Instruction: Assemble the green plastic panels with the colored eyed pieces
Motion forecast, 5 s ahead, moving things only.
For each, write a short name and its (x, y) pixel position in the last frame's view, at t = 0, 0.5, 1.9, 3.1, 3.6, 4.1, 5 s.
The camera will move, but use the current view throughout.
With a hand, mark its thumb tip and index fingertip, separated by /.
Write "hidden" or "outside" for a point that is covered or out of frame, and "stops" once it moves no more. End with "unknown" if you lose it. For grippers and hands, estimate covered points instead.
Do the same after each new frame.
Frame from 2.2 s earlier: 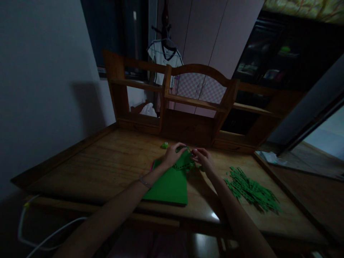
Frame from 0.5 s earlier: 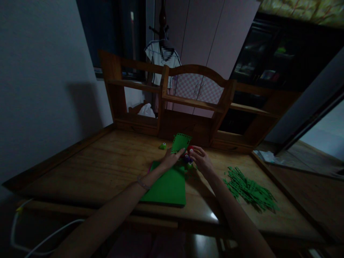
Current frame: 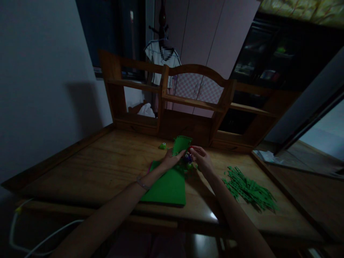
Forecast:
right hand: (193, 151)/(192, 148) (192, 152)/(192, 148) (190, 154)/(190, 153) (190, 155)/(190, 152) (190, 155)/(190, 154) (190, 156)/(189, 155) (190, 154)/(190, 157)

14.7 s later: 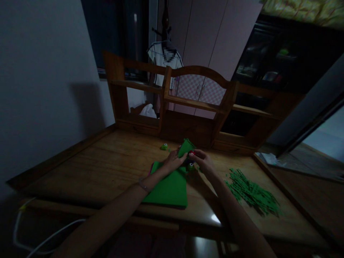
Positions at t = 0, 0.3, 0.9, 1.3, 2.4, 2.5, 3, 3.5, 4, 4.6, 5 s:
small red craft punch: (192, 154) (192, 155) (193, 153) (193, 153) (200, 150) (200, 150) (195, 152) (194, 151) (192, 154) stops
right hand: (192, 155)/(192, 151) (191, 156)/(191, 155) (192, 154)/(192, 154) (193, 153)/(192, 154) (201, 149)/(199, 149) (201, 149)/(199, 148) (195, 152)/(195, 150) (194, 153)/(193, 151) (192, 156)/(191, 153) stops

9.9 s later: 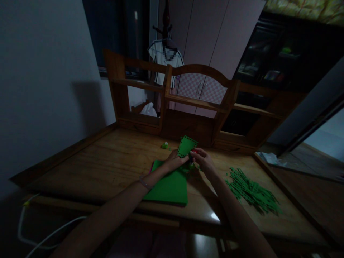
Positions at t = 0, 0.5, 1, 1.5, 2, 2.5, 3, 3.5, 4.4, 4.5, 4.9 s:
small red craft punch: (194, 153) (194, 152) (194, 153) (193, 152) (193, 153) (193, 153) (194, 151) (198, 150) (201, 150) (200, 152) (200, 154)
left hand: (189, 156)/(191, 156) (190, 155)/(192, 155) (190, 156)/(193, 154) (190, 157)/(192, 155) (189, 156)/(192, 155) (189, 156)/(191, 155) (188, 155)/(190, 155) (188, 155)/(189, 154) (189, 153)/(188, 150) (189, 152)/(187, 151) (187, 151)/(185, 151)
right hand: (193, 153)/(193, 151) (194, 152)/(193, 151) (193, 154)/(192, 152) (193, 153)/(194, 149) (192, 153)/(193, 151) (193, 153)/(193, 151) (195, 151)/(194, 149) (200, 148)/(198, 148) (199, 150)/(200, 148) (196, 153)/(200, 148) (196, 156)/(197, 152)

